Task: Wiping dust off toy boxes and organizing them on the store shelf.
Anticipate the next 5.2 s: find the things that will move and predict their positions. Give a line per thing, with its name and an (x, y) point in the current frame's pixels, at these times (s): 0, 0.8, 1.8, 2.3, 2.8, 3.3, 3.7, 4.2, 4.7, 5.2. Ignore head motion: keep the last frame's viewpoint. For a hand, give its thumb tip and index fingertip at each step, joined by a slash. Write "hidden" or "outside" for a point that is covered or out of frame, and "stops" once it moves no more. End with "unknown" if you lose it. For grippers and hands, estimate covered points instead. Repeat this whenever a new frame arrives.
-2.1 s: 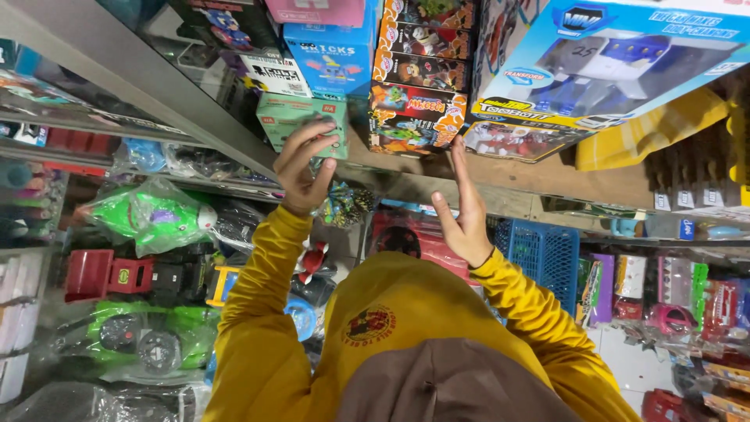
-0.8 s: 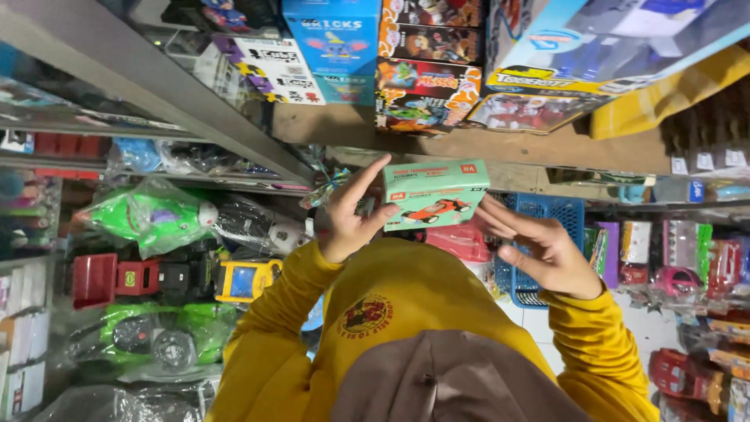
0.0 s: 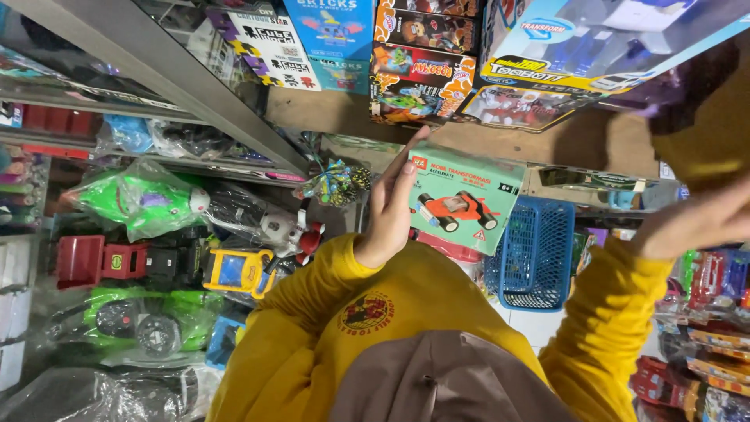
mint green toy car box: (463, 199) (476, 228) (433, 211) (452, 228) (469, 243) (452, 264) (460, 268) (431, 250) (437, 264) (440, 269)
folded yellow cloth: (709, 135) (547, 228) (485, 237) (525, 204) (563, 211) (486, 242) (466, 226) (472, 248) (454, 232) (457, 233)
left hand: (410, 164)/(423, 132) (454, 219)/(447, 163) (422, 209)/(412, 173) (435, 224)/(426, 175) (448, 261)/(446, 195) (454, 260)/(458, 217) (458, 251)/(436, 154) (434, 244)/(389, 133) (422, 241)/(377, 132) (447, 236)/(389, 133)
right hand: (729, 184)/outside (504, 280)/(544, 227) (499, 291)/(494, 238) (510, 262)/(515, 227) (582, 267)/(602, 222) (528, 279)/(499, 241) (517, 274)/(483, 231) (519, 289)/(470, 255) (503, 288)/(463, 251) (506, 293)/(460, 251)

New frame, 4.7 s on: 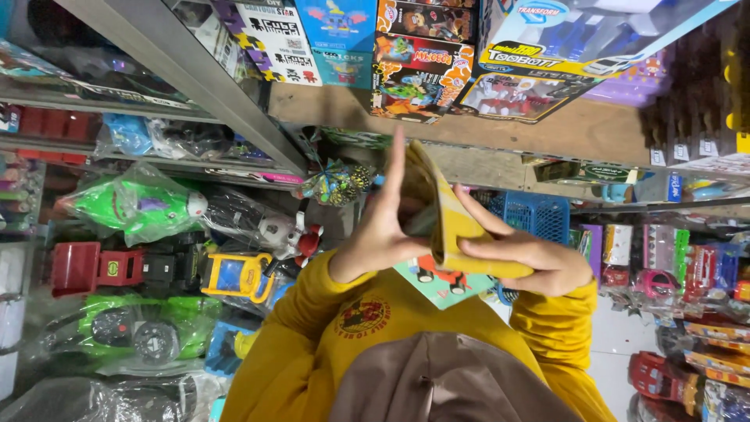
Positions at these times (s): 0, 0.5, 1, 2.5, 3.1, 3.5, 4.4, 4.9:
mint green toy car box: (441, 260) (445, 264) (429, 243) (430, 198) (433, 224) (446, 235) (420, 211) (445, 208)
folded yellow cloth: (459, 225) (462, 225) (486, 242) (482, 220) (484, 221) (496, 208) (479, 231) (491, 226)
left hand: (425, 238)/(378, 132) (450, 233)/(392, 130) (434, 225)/(371, 124) (422, 194)/(414, 149) (425, 213)/(426, 178) (440, 220)/(441, 189) (402, 197)/(377, 184) (442, 236)/(413, 171)
right hand: (507, 282)/(466, 247) (511, 286)/(463, 247) (525, 288)/(476, 249) (488, 274)/(490, 209) (490, 289)/(474, 242) (483, 287)/(482, 236) (496, 281)/(490, 224) (493, 277)/(501, 225)

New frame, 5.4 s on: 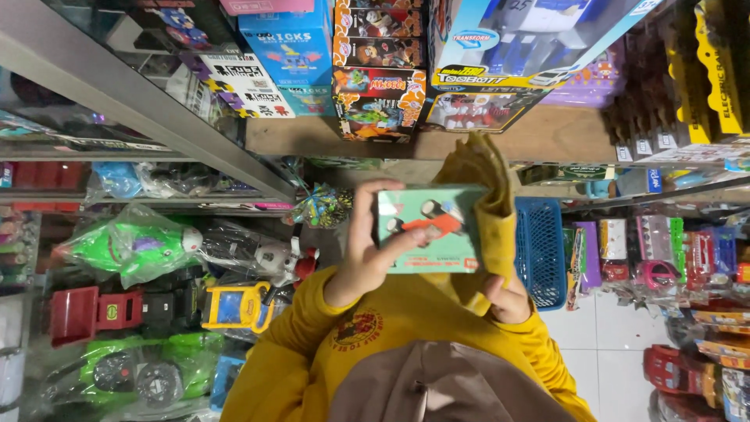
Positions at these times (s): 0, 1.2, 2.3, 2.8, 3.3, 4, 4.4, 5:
mint green toy car box: (429, 229) (415, 217) (445, 236) (423, 213) (403, 201) (408, 199) (404, 228) (411, 227)
folded yellow cloth: (490, 223) (465, 246) (514, 210) (482, 245) (447, 202) (458, 202) (464, 200) (471, 207)
left hand: (415, 235)/(394, 188) (413, 225)/(398, 170) (426, 235)/(404, 181) (408, 204)/(383, 153) (408, 223)/(415, 158) (388, 217)/(420, 200) (381, 227)/(415, 192) (388, 230)/(425, 192)
right hand: (498, 276)/(493, 226) (480, 286)/(469, 236) (525, 275)/(493, 224) (505, 288)/(488, 242) (438, 285)/(435, 232) (446, 269)/(404, 240) (442, 262)/(410, 242) (444, 264)/(415, 252)

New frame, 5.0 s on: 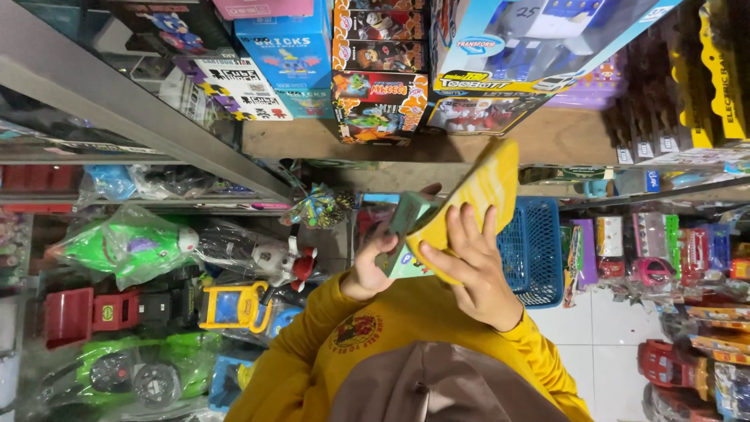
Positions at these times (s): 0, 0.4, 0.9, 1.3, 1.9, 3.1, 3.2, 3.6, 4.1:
mint green toy car box: (410, 229) (407, 211) (444, 210) (449, 226) (423, 220) (413, 241) (404, 224) (418, 217) (401, 222)
folded yellow cloth: (471, 207) (450, 211) (487, 231) (490, 221) (504, 225) (483, 184) (473, 199) (465, 224) (443, 231)
left hand: (387, 232)/(425, 193) (390, 224)/(420, 179) (462, 265)/(460, 187) (450, 241)/(447, 189) (406, 203)/(392, 163) (401, 198)/(439, 202) (387, 191)/(431, 187) (401, 195)/(449, 173) (390, 202)/(437, 196)
right hand: (444, 265)/(414, 254) (434, 268)/(407, 257) (512, 251)/(525, 205) (484, 236)/(518, 189) (520, 227)/(514, 218) (455, 258)/(424, 224) (462, 260)/(433, 225) (460, 279)/(427, 261) (449, 279)/(416, 264)

